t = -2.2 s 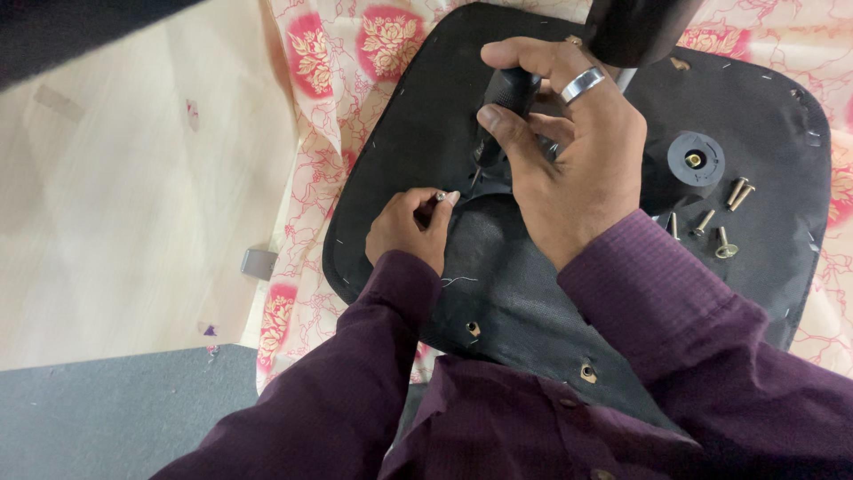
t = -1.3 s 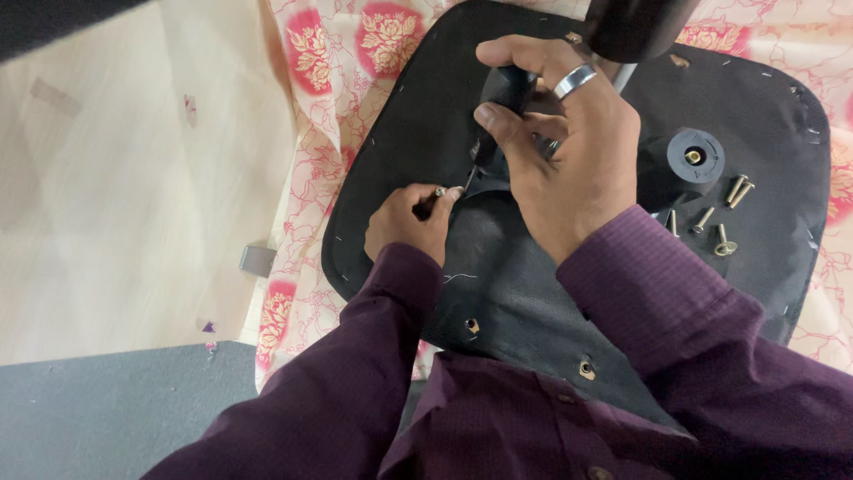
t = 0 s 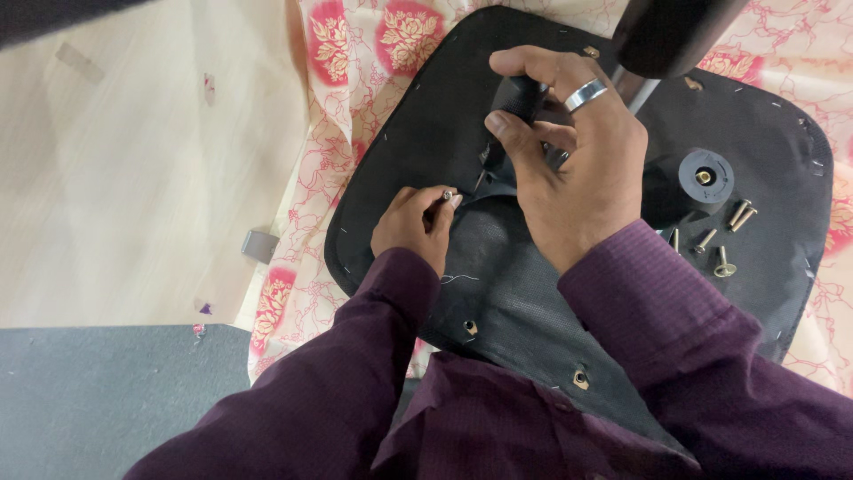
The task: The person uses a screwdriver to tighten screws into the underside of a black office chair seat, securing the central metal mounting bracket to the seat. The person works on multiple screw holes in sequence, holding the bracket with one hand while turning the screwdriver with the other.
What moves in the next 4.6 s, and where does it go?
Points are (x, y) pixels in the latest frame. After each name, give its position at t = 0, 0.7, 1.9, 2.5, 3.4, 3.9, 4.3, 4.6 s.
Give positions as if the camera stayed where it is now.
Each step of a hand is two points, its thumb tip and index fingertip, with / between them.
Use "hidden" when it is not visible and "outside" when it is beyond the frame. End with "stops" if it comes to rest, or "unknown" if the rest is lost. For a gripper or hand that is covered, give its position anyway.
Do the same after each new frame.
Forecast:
black-handled screwdriver: (508, 117) (512, 116) (621, 148) (655, 156) (650, 120) (642, 121) (632, 115) (631, 112)
silver screw: (448, 196) (438, 187) (558, 257) (642, 312) hidden hidden hidden hidden
left hand: (456, 198)/(451, 195) (448, 190)/(442, 192) (562, 266)/(565, 258) (638, 319)/(624, 302) (491, 113)/(425, 57) (489, 88)/(444, 65) (499, 63)/(471, 71) (536, 56)/(489, 54)
right hand: (494, 118)/(500, 66) (495, 121)/(502, 60) (629, 174)/(662, 121) (638, 182)/(674, 134) (630, 147)/(675, 92) (616, 146)/(675, 77) (618, 145)/(659, 65) (624, 133)/(659, 80)

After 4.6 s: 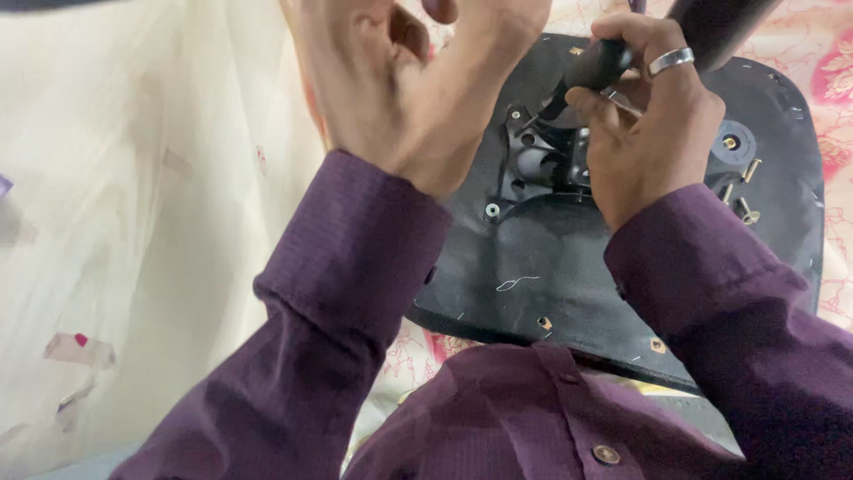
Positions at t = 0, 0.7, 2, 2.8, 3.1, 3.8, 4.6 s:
black-handled screwdriver: (584, 75) (570, 85) (577, 76) (580, 79) (577, 78) (576, 73) (560, 67)
left hand: (502, 23)/(455, 31) (453, 67)/(421, 80) (526, 241)/(523, 160) (529, 246)/(527, 164) stops
right hand: (579, 96)/(605, 39) (579, 101)/(597, 55) (566, 77)/(596, 56) (573, 73)/(606, 51) (571, 68)/(604, 45) (562, 69)/(595, 51) (560, 53)/(573, 37)

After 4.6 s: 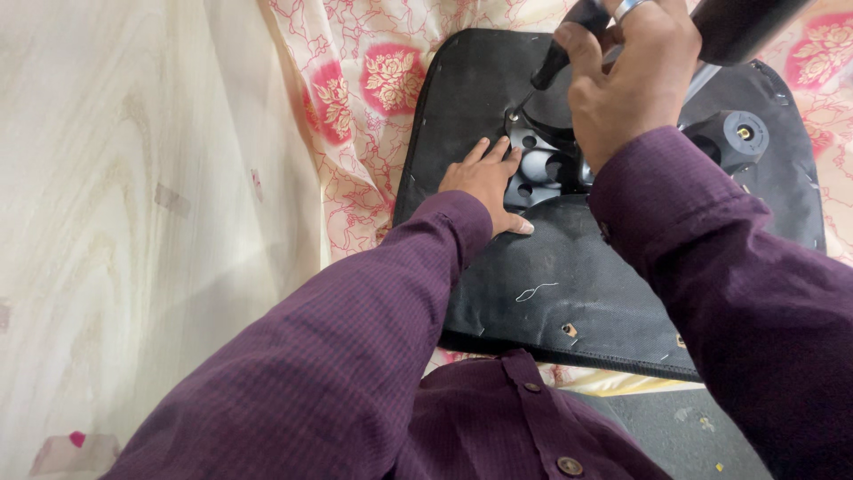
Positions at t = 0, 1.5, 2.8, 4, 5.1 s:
black-handled screwdriver: (565, 47) (580, 40) (580, 38) (575, 34) (570, 31)
silver screw: (514, 117) (534, 92) (532, 106) stops
left hand: (527, 234)/(516, 148) (563, 169)/(510, 95) (551, 181)/(498, 96) (543, 182)/(515, 91) (540, 181)/(498, 87)
right hand: (565, 30)/(580, 13) (559, 31)/outside (571, 27)/outside (567, 24)/outside (565, 3)/outside

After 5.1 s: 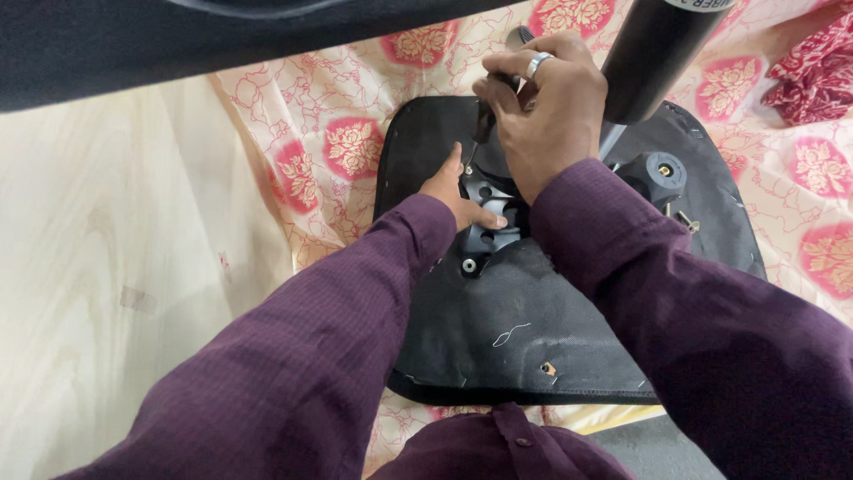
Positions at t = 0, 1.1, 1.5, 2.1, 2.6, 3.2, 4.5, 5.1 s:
right hand: (481, 85)/(490, 60) (504, 87)/(497, 35) (477, 80)/(484, 52) (484, 89)/(493, 61) (479, 87)/(506, 67) (470, 90)/(501, 68) (487, 98)/(513, 73) (488, 94)/(520, 75)

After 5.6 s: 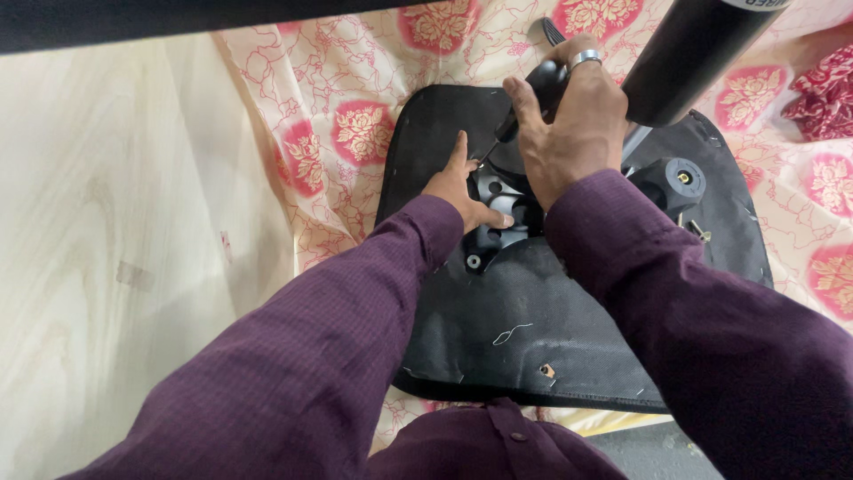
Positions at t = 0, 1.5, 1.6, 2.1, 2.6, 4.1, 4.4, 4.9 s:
black-handled screwdriver: (529, 96) (524, 93) (522, 93) (512, 88) (514, 77) stops
left hand: (507, 225)/(451, 131) (506, 231)/(473, 151) (507, 231)/(474, 151) (508, 228)/(467, 150) (507, 225)/(466, 147) (504, 233)/(474, 151) stops
right hand: (509, 82)/(549, 67) (513, 70)/(548, 20) (508, 84)/(537, 35) (491, 65)/(534, 57) (513, 55)/(517, 20) (523, 45)/(523, 16) (506, 45)/(514, 40) (512, 48)/(521, 26)

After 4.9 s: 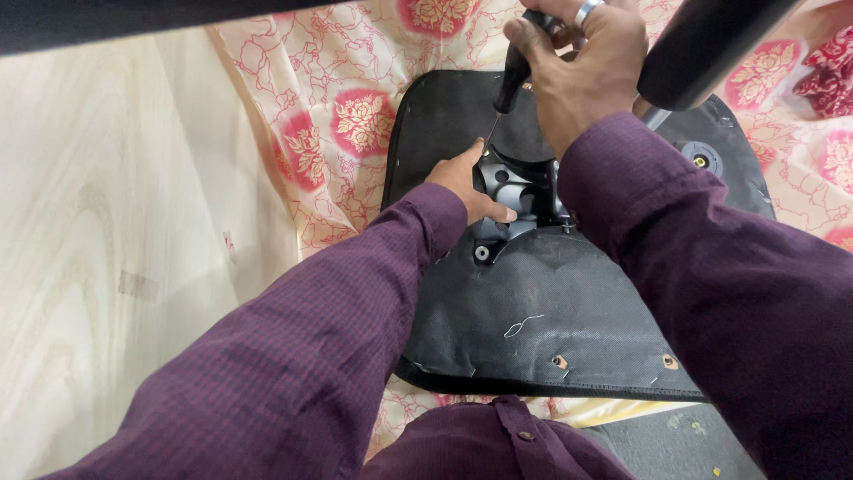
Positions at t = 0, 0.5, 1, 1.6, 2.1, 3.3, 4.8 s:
black-handled screwdriver: (517, 64) (511, 67) (508, 70) (511, 72) (503, 74) (516, 68) (505, 76)
right hand: (512, 28)/(520, 4) (502, 33)/(512, 13) (500, 46)/(506, 14) (497, 45)/(509, 7) (486, 51)/(509, 17) (537, 56)/(519, 9) (500, 49)/(504, 19)

